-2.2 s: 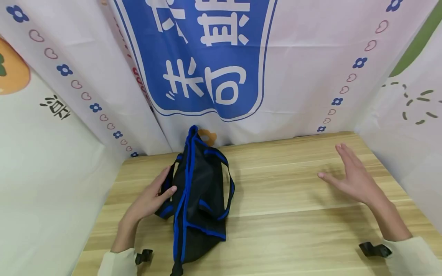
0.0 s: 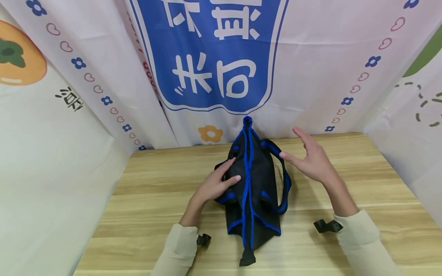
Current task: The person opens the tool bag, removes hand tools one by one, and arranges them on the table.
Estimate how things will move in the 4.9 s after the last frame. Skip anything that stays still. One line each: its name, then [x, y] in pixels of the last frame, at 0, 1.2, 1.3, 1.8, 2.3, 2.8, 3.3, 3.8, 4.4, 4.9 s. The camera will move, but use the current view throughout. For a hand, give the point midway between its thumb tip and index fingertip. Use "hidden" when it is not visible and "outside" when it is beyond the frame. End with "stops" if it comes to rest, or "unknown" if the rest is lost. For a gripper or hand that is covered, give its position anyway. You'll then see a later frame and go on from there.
left hand: [231, 166] [229, 137] [231, 133] [237, 122] [239, 120] [239, 120] [238, 122] stops
right hand: [282, 141] [258, 130] [257, 128] [252, 122] [247, 119] [245, 120] [245, 121] [245, 121] [247, 125] [245, 127]

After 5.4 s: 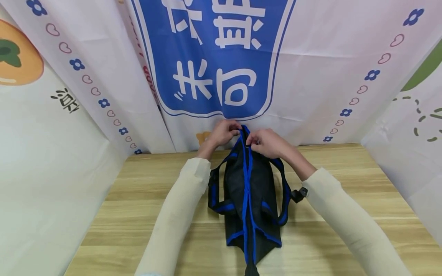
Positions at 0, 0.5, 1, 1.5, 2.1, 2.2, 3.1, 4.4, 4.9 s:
left hand: [235, 131] [234, 131] [233, 131] [232, 130] [232, 131] [232, 130] [236, 152] [212, 164] [197, 169]
right hand: [244, 147] [247, 164] [246, 183] [249, 217] [252, 242] [252, 240] [245, 168] [272, 163] [290, 167]

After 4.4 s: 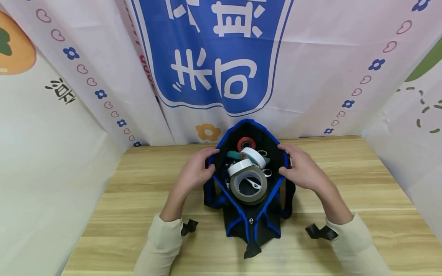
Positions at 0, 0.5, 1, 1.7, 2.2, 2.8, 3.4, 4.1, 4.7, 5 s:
black tool bag with blue trim: [249, 188] [250, 188] [251, 188] [249, 182] [243, 180] stops
white tape roll with printed white core: [253, 158] [253, 158] [253, 158] [253, 158] [253, 158] [253, 158] [253, 158] [240, 161] [238, 152] [237, 145]
left hand: [211, 157] [196, 163] [194, 162] [200, 155] [196, 152] [193, 152] [195, 155] stops
right hand: [272, 156] [290, 160] [292, 160] [276, 154] [269, 151] [262, 151] [241, 145] [237, 153] [235, 150] [236, 146]

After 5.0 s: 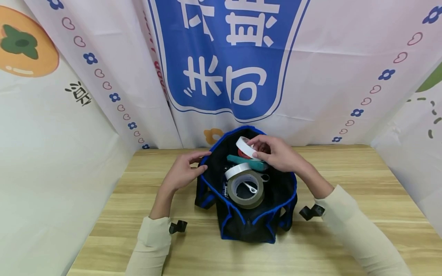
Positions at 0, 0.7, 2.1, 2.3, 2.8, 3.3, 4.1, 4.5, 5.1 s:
white tape roll with printed white core: [249, 149] [283, 137] [308, 155] [304, 155] [298, 155] [304, 155] stops
right hand: [245, 150] [280, 143] [302, 159] [298, 160] [292, 160] [291, 160] [279, 144] [269, 144] [259, 145]

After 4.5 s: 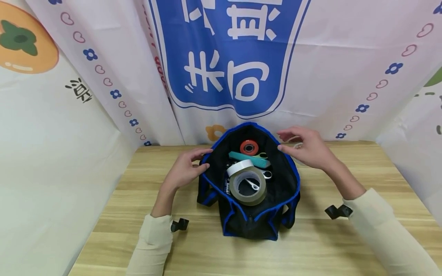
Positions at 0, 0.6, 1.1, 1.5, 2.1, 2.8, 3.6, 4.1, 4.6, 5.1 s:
white tape roll with yellow core: [240, 169] [240, 169] [240, 169] [240, 169] [241, 168] [245, 150] [294, 142] [308, 154] [315, 169] [311, 174]
right hand: [272, 141] [261, 142] [253, 144] [242, 152] [236, 160] [245, 156] [291, 151] [301, 162] [308, 176] [305, 182]

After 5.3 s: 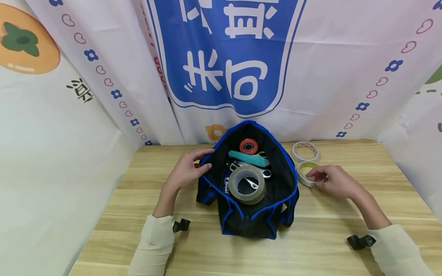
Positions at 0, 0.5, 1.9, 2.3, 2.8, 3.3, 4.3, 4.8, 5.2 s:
large clear packing tape roll: [247, 185] [247, 185] [247, 185] [247, 185] [247, 185] [249, 185] [282, 151] [309, 146] [327, 147]
right hand: [303, 182] [300, 174] [263, 153] [252, 159] [242, 170] [244, 169] [287, 137] [316, 133] [336, 135]

